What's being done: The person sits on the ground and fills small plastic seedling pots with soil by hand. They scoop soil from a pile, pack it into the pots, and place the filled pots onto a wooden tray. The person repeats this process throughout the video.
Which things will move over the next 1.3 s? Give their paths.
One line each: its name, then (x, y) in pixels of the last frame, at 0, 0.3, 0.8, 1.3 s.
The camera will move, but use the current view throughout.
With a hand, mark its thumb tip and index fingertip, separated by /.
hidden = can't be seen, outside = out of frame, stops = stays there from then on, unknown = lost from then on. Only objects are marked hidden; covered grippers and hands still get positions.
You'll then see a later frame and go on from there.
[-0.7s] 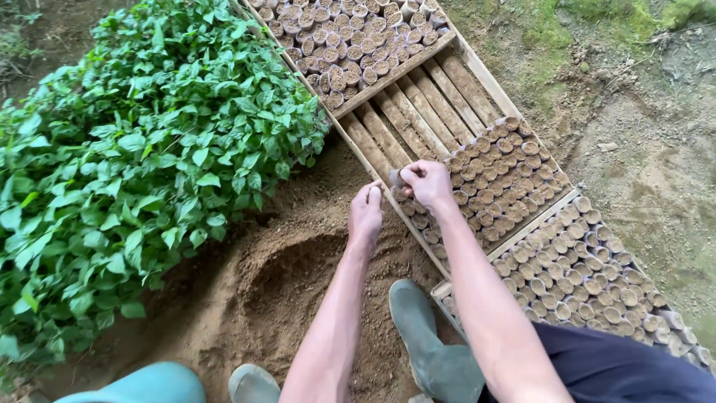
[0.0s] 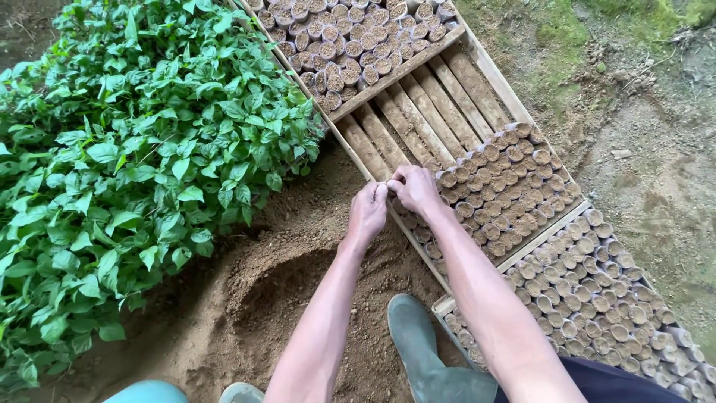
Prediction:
left hand: (383, 187)/(390, 193) (375, 189)/(378, 181) (381, 198)/(390, 185) (370, 207)/(376, 184)

